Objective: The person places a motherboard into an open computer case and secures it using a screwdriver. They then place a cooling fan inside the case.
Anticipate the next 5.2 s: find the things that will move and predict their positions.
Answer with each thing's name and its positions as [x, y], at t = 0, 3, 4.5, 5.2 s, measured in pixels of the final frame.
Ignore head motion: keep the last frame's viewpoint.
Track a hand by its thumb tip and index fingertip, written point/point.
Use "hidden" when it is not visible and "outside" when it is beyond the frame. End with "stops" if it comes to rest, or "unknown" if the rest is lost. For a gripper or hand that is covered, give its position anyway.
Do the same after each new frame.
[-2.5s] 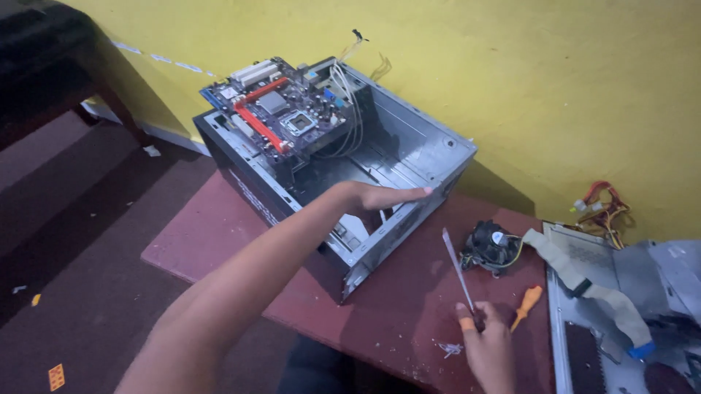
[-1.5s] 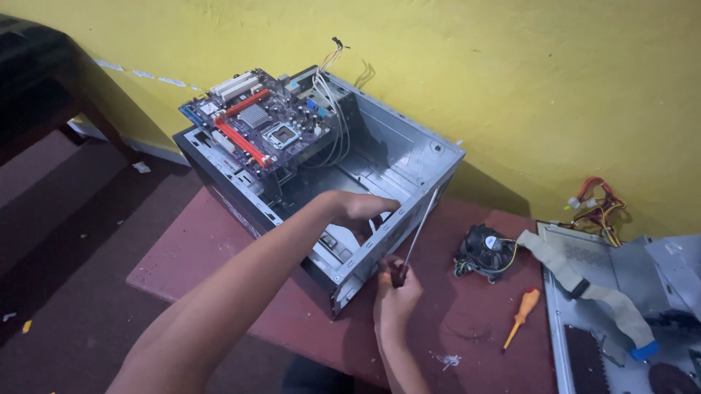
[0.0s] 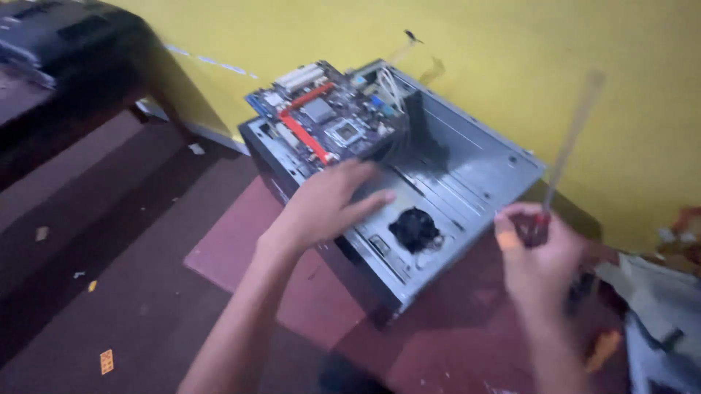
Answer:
long screwdriver with red handle: [554, 181] hidden outside outside
left hand: [394, 199]/[383, 182] [315, 322]/[326, 305] [311, 323]/[314, 314] [426, 292]/[416, 240]

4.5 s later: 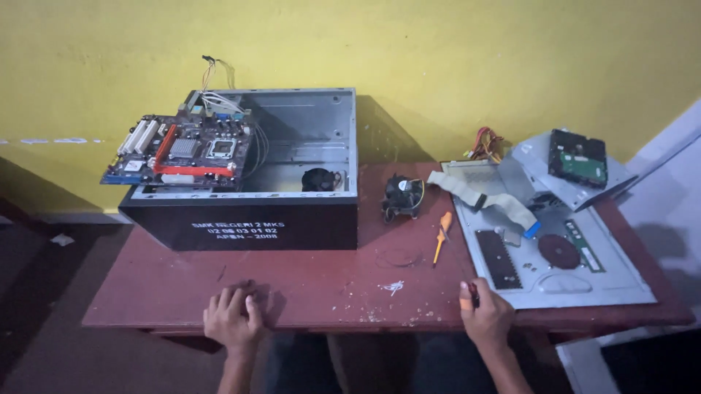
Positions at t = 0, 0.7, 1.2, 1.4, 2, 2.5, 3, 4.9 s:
long screwdriver with red handle: [474, 293] [528, 267] [489, 283] [502, 285] [499, 334] [454, 268] [394, 255] [620, 312]
round CPU cooler with white label: [402, 197] [402, 197] [402, 197] [402, 197] [414, 255] [355, 257] [356, 258] [381, 195]
left hand: [249, 294]/[250, 289] [317, 219]/[295, 185] [344, 221]/[315, 196] [407, 233]/[396, 202] [424, 268]/[413, 234] [310, 260]/[296, 243] [185, 247]/[150, 240] [404, 261]/[402, 232]
right hand: [464, 284]/[469, 288] [521, 282]/[518, 285] [483, 302]/[478, 305] [486, 307]/[482, 307] [483, 335]/[475, 328] [444, 293]/[442, 300] [367, 291]/[392, 250] [603, 342]/[608, 321]

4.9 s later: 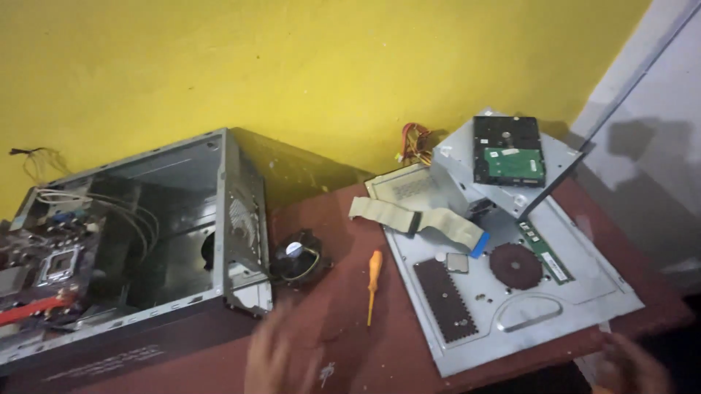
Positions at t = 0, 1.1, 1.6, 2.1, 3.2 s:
long screwdriver with red handle: [602, 317] [601, 247] [599, 247] [597, 248] hidden
hard drive with green circuit board: [508, 150] [508, 150] [499, 147] [361, 206] [291, 241]
left hand: [309, 363]/[294, 329] [494, 196]/[466, 146] [529, 183]/[499, 125] [381, 221]/[356, 181] outside
right hand: [591, 360]/[591, 331] [630, 270]/[638, 249] [631, 270]/[641, 254] [633, 266]/[642, 252] [554, 214]/[542, 222]

